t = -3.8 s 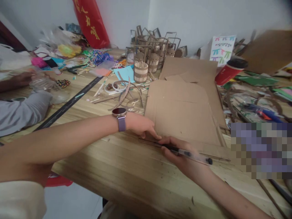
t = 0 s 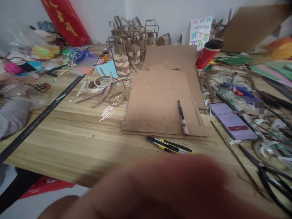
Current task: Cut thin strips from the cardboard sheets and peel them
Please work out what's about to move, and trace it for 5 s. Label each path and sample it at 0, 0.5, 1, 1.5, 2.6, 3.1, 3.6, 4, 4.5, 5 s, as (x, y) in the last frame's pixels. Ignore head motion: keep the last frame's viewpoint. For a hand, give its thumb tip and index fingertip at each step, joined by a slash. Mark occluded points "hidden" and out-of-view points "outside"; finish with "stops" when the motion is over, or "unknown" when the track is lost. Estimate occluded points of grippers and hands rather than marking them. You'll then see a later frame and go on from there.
black and clear pen: (182, 117) (182, 117) (179, 111) (175, 106) stops
yellow and black utility knife: (170, 146) (170, 146) (170, 146) (172, 148) (195, 148) (199, 151) (213, 140) (231, 150) (194, 155) (181, 143)
long cardboard strip: (166, 128) (166, 128) (166, 128) (165, 126) (156, 121) stops

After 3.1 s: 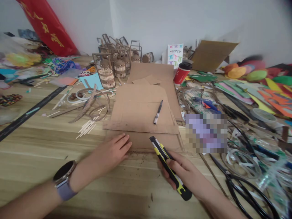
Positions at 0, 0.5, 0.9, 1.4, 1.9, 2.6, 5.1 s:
yellow and black utility knife: (171, 168) (185, 153) (197, 164) (165, 174) (155, 161) (136, 158) hidden
cardboard sheet with rounded corners: (141, 114) (141, 115) (138, 122) (139, 119) stops
left hand: (127, 152)/(130, 144) (113, 148)/(115, 142) (106, 154)/(107, 149) (135, 135)/(136, 124) (136, 137)/(136, 125) (138, 139)/(137, 125) (137, 141)/(137, 127)
right hand: (162, 158)/(164, 167) (179, 143)/(182, 151) (185, 156)/(186, 161) (156, 164)/(155, 164) (150, 164)/(147, 160) (141, 160)/(141, 158) unknown

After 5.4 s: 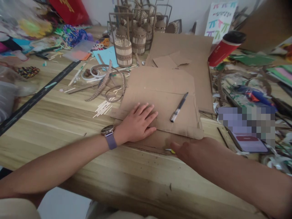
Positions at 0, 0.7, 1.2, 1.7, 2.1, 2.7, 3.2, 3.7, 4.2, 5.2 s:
yellow and black utility knife: (173, 151) (182, 154) (189, 155) (189, 156) (179, 156) (184, 158) (194, 161) (201, 164) (190, 159) (170, 149)
cardboard sheet with rounded corners: (160, 105) (160, 105) (160, 105) (158, 106) (157, 105) (158, 106) (158, 106) (158, 106) (158, 106) (167, 108)
left hand: (155, 129)/(156, 113) (155, 129)/(157, 113) (155, 129)/(156, 114) (155, 129)/(157, 115) (159, 136)/(162, 118) stops
right hand: (192, 151)/(177, 152) (203, 154)/(185, 153) (211, 151)/(188, 149) (208, 155)/(190, 152) (199, 159)/(185, 155) (207, 159)/(188, 154) (216, 161)/(190, 152) (225, 162)/(198, 155) unknown

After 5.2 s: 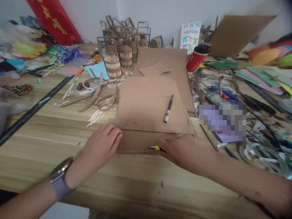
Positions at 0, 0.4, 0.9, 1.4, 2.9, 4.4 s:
yellow and black utility knife: (160, 148) (141, 147) (141, 148) (139, 148) (201, 169) (151, 149)
left hand: (121, 134)/(121, 137) (135, 130)/(136, 118) (136, 131)/(137, 118) (137, 132)/(137, 119) (137, 133)/(142, 122) (139, 129)/(143, 119)
right hand: (161, 151)/(164, 149) (145, 150)/(146, 148) (144, 150)/(143, 146) (148, 148)/(145, 148) (182, 159)/(175, 156) (155, 154)/(152, 152)

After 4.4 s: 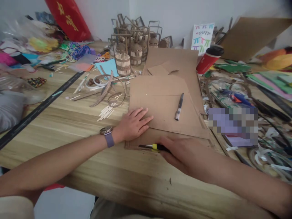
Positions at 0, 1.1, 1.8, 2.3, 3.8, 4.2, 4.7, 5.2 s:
yellow and black utility knife: (161, 147) (140, 145) (144, 145) (147, 146) (142, 144) (140, 144) (138, 144) (136, 144)
right hand: (165, 152)/(161, 150) (158, 148)/(149, 148) (160, 146)/(152, 148) (166, 147)/(156, 148) (151, 145)/(147, 143) (149, 145)/(146, 143) (150, 145)/(144, 143) (150, 144)/(143, 145)

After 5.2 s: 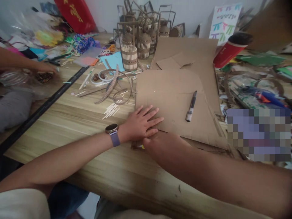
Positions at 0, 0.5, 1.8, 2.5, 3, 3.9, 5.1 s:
yellow and black utility knife: (143, 147) (157, 148) (144, 145) (144, 147) (160, 149) (201, 125) (201, 125)
right hand: (158, 147)/(150, 147) (176, 150)/(165, 150) (153, 145)/(151, 142) (158, 147)/(151, 145) (180, 150)/(169, 151) (191, 148)/(190, 141) (215, 138)/(203, 129)

